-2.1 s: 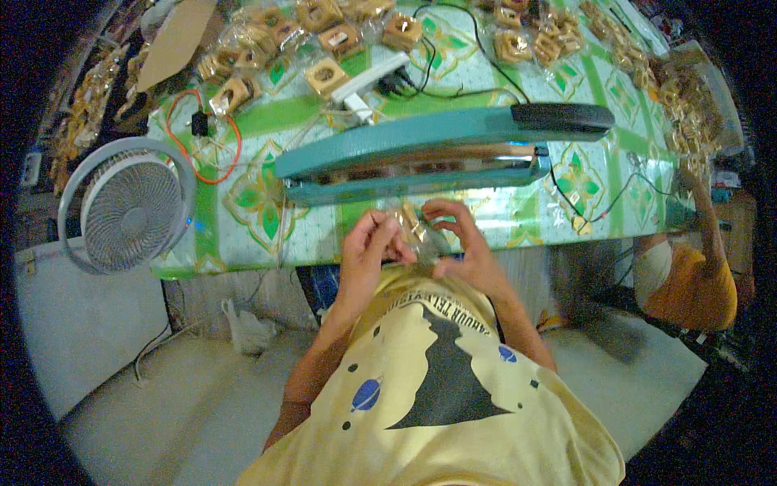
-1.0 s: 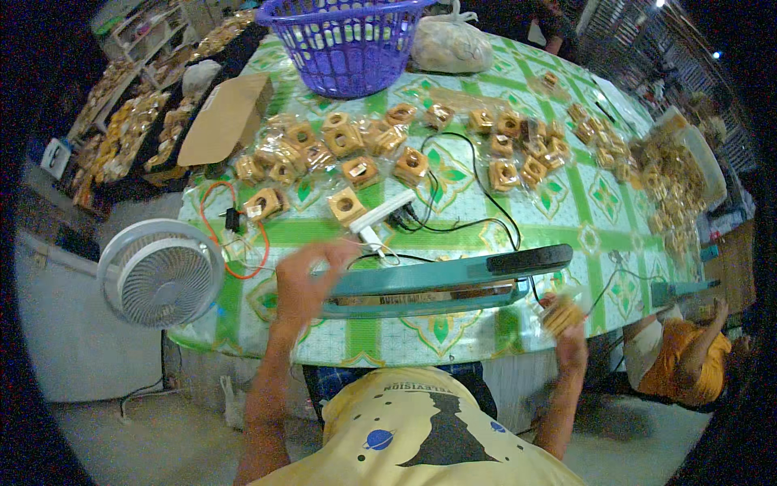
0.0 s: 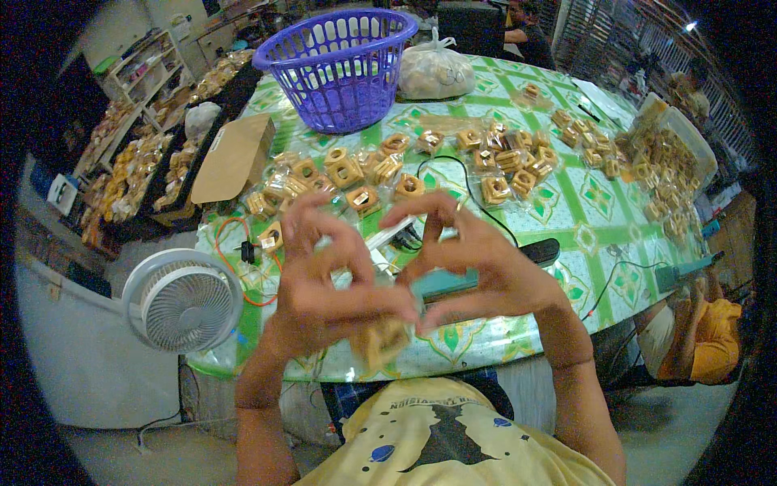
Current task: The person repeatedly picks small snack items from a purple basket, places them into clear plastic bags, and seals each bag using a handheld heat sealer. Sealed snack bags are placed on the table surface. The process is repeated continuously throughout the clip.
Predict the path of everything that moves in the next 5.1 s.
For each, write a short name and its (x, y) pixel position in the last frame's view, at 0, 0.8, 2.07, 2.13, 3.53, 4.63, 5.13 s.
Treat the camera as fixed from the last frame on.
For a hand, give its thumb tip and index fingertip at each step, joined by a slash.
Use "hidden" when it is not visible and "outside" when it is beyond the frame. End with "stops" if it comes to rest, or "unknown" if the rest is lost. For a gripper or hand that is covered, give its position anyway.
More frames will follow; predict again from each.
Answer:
teal heat sealer: (435, 287) (435, 287) (427, 299) (427, 300) (422, 304) (426, 293) (426, 293)
clear bag of square biscuits: (380, 340) (441, 426) (408, 329) (408, 330) (404, 340) (425, 350) (427, 356)
left hand: (393, 308)/(402, 296) outside/(432, 478) (404, 334)/(410, 337) (404, 334)/(410, 339) (393, 336)/(402, 336) (418, 358)/(419, 343) (428, 356)/(413, 325)
right hand: (422, 327)/(408, 287) (465, 475)/(479, 447) (488, 243)/(499, 237) (488, 245)/(500, 241) (486, 253)/(497, 256) (443, 324)/(445, 312) (439, 349)/(440, 342)

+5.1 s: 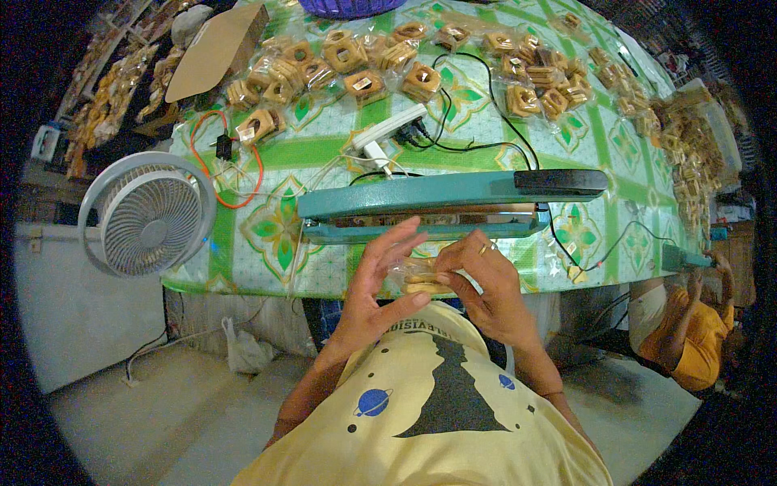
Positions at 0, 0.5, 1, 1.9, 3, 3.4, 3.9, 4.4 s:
clear bag of square biscuits: (425, 281) (437, 286) (604, 155) hidden hidden hidden hidden hidden
labelled clear bag of square biscuits: (257, 125) (257, 125) (257, 125) (341, 187) (428, 268) (434, 254) (433, 265) (448, 281)
left hand: (428, 283)/(414, 242) (413, 275)/(414, 271) (248, 160)/(235, 145) (299, 171)/(355, 156) (388, 277)/(393, 256) (401, 265)/(409, 251) (412, 277)/(402, 257) (442, 296)/(444, 271)
right hand: (442, 276)/(445, 267) (467, 283)/(473, 275) (628, 159)/(621, 163) (430, 268)/(421, 245) (451, 275)/(446, 267) (458, 264)/(462, 260) (455, 269)/(462, 265) (528, 210)/(534, 202)

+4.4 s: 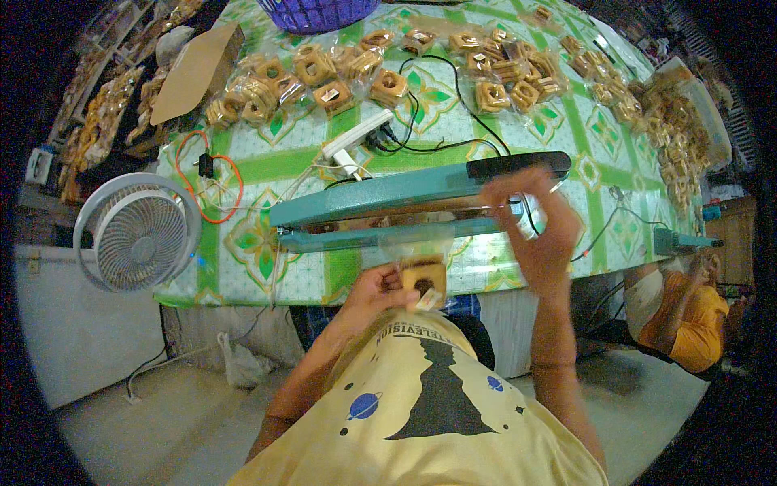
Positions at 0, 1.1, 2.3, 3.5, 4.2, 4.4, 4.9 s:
labelled clear bag of square biscuits: (424, 281) (424, 244) (425, 246) (434, 276) (571, 150) (599, 80) (599, 80)
labelled clear bag of square biscuits: (331, 97) (331, 97) (331, 97) (331, 97) (330, 96) (338, 101) (367, 140)
left hand: (417, 295)/(420, 271) (404, 242)/(410, 246) (402, 242)/(412, 247) (438, 282)/(425, 237) (342, 102)/(333, 82) (343, 118)/(339, 78) (376, 175)/(357, 76)
right hand: (488, 201)/(492, 192) (466, 171)/(473, 169) (470, 164)/(478, 161) (450, 269)/(452, 260) (577, 151)/(583, 155) (595, 104)/(596, 107) (472, 195)/(483, 139)

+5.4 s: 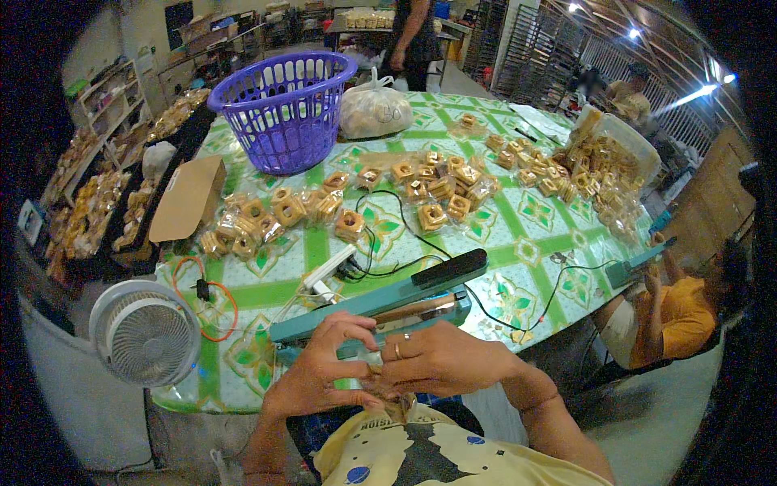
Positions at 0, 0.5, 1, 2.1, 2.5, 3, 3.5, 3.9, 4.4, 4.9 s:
teal heat sealer: (376, 311) (376, 311) (376, 311) (376, 311) (372, 320) (372, 324) (371, 324) (371, 326) (372, 323) (372, 319)
labelled clear bag of square biscuits: (382, 377) (420, 438) (397, 423) (405, 354) (401, 345) (402, 349) (402, 350) (402, 350) (401, 344) (408, 360)
left hand: (374, 404)/(362, 379) outside/(385, 467) (382, 457)/(341, 432) (400, 356)/(406, 352) (391, 343)/(394, 347) (391, 346)/(396, 352) (391, 345)/(395, 351) (391, 344)/(396, 352) (392, 342)/(395, 347) (406, 369)/(404, 352)
right hand: (404, 394)/(387, 380) (468, 465)/(461, 446) (440, 449)/(431, 430) (424, 239)/(428, 228) (417, 273)/(426, 271) (416, 281)/(428, 283) (418, 283)/(428, 281) (418, 283)/(428, 281) (424, 264)/(429, 262) (413, 310)/(412, 301)

